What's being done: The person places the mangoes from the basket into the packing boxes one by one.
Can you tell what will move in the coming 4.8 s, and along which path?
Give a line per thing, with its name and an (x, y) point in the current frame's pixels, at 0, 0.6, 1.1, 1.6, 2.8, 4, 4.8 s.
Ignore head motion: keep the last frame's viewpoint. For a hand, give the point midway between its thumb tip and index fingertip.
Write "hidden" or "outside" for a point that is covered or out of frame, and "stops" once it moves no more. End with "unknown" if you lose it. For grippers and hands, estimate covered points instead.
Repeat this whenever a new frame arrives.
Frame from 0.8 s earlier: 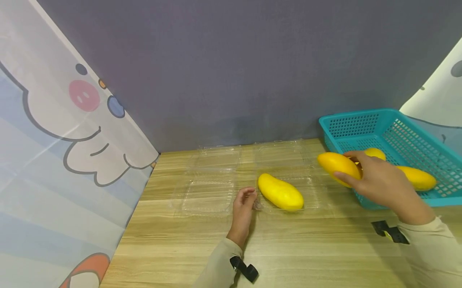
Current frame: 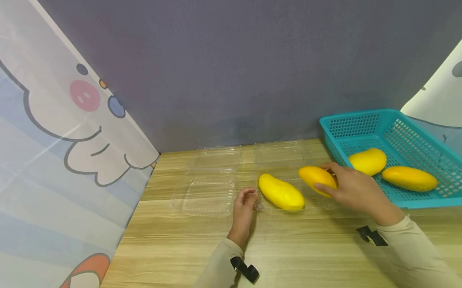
small orange-yellow mango: (318, 181) (310, 186) (307, 186) (304, 185) (301, 184) (304, 186) (305, 194)
left hand: (257, 194) (258, 194) (258, 194) (259, 194) (258, 194) (252, 184) (251, 184)
right hand: (322, 178) (313, 182) (311, 186) (311, 186) (309, 187) (325, 172) (323, 171)

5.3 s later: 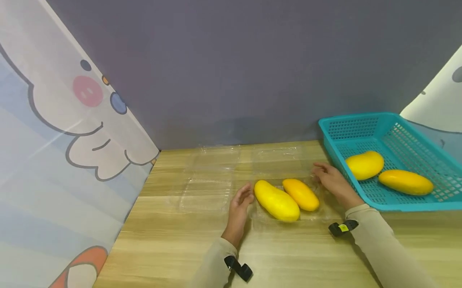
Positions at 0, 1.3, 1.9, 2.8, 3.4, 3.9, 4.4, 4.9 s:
small orange-yellow mango: (301, 194) (301, 194) (301, 194) (301, 194) (301, 194) (301, 194) (297, 185) (297, 185)
long yellow mango: (276, 202) (276, 202) (276, 202) (276, 202) (276, 202) (276, 202) (273, 193) (273, 193)
right hand: (318, 165) (312, 160) (313, 158) (319, 142) (325, 148) (326, 177) (325, 193) (325, 206)

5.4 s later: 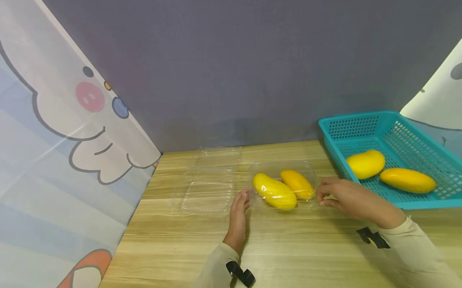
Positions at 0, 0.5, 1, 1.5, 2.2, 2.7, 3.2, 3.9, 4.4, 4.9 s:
left hand: (248, 195) (249, 196) (249, 193) (248, 197) (253, 205) stops
right hand: (326, 209) (325, 211) (326, 207) (324, 204) (320, 192) (320, 204) stops

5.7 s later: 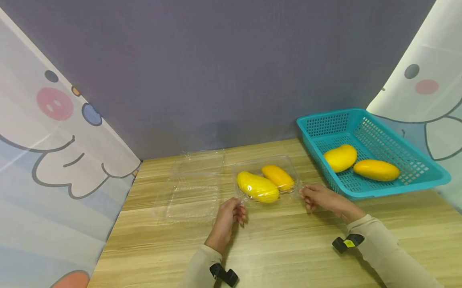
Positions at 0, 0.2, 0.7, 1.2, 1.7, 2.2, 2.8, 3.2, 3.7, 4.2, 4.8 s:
left hand: (242, 206) (242, 207) (241, 206) (241, 207) (242, 207) (242, 206) (242, 208) (242, 207) (242, 207) (227, 214) (163, 195)
right hand: (305, 198) (305, 198) (305, 198) (304, 198) (304, 198) (305, 198) (304, 197) (303, 193) (290, 190) (274, 200) (272, 201)

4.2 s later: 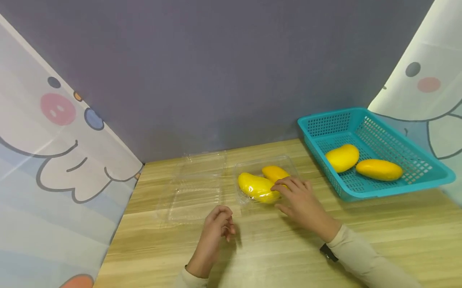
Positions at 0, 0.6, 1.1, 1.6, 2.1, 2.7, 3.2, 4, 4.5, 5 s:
small orange-yellow mango: (276, 175) (276, 175) (276, 175) (276, 175) (278, 170) (278, 158) (276, 150) (277, 143) (276, 143) (281, 146)
long yellow mango: (258, 188) (258, 188) (258, 188) (258, 188) (260, 184) (262, 170) (263, 162) (265, 155) stops
clear plastic clamshell box: (267, 181) (267, 181) (267, 181) (266, 181) (268, 176) (270, 164) (271, 155) (272, 148) stops
clear plastic clamshell box: (199, 187) (199, 187) (199, 187) (200, 187) (202, 187) (206, 189) (214, 192) (225, 196) (228, 196) (229, 195)
left hand: (229, 216) (165, 198) (151, 200) (159, 203) (160, 206) (167, 209) (175, 212) (189, 218) (192, 218) (193, 218)
right hand: (276, 201) (274, 202) (274, 201) (274, 201) (275, 194) (277, 178) (278, 167) (279, 157) (279, 156) (292, 141)

